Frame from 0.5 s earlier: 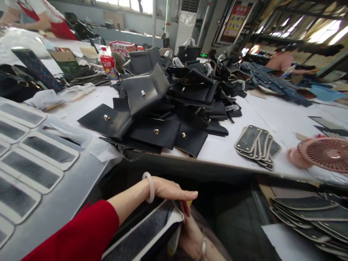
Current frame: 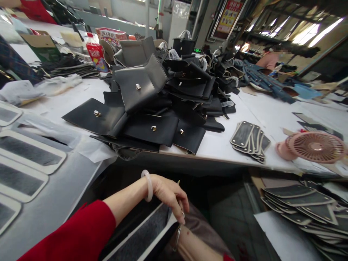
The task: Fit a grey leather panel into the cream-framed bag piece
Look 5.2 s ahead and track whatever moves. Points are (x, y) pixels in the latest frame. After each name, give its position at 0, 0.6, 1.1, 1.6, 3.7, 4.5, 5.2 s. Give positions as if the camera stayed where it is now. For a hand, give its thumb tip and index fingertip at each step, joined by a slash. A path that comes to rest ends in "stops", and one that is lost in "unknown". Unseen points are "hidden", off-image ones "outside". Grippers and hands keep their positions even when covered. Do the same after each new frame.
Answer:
black bag piece with cream-framed grey panel: (139, 238) (145, 234) (154, 226) hidden (153, 234) (154, 228) (156, 230)
yellow scraper tool with white handle: (197, 228) (220, 222) (193, 227) (188, 225) (166, 185) (177, 186) (180, 187)
left hand: (185, 227)/(188, 214) (180, 224)/(191, 204) (182, 220)/(188, 184) unknown

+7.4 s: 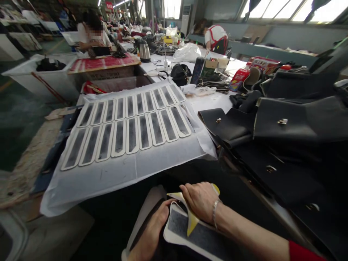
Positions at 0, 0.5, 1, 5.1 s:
black bag piece with cream-framed grey panel: (206, 239) (199, 233) (205, 235) (219, 244)
yellow scraper tool with white handle: (195, 210) (182, 202) (183, 201) hidden
left hand: (167, 207)/(175, 199) (164, 205)/(155, 187) (167, 212)/(166, 198) (165, 204)/(174, 194)
right hand: (182, 186)/(188, 197) (164, 186)/(175, 191) (164, 192)/(176, 193) unknown

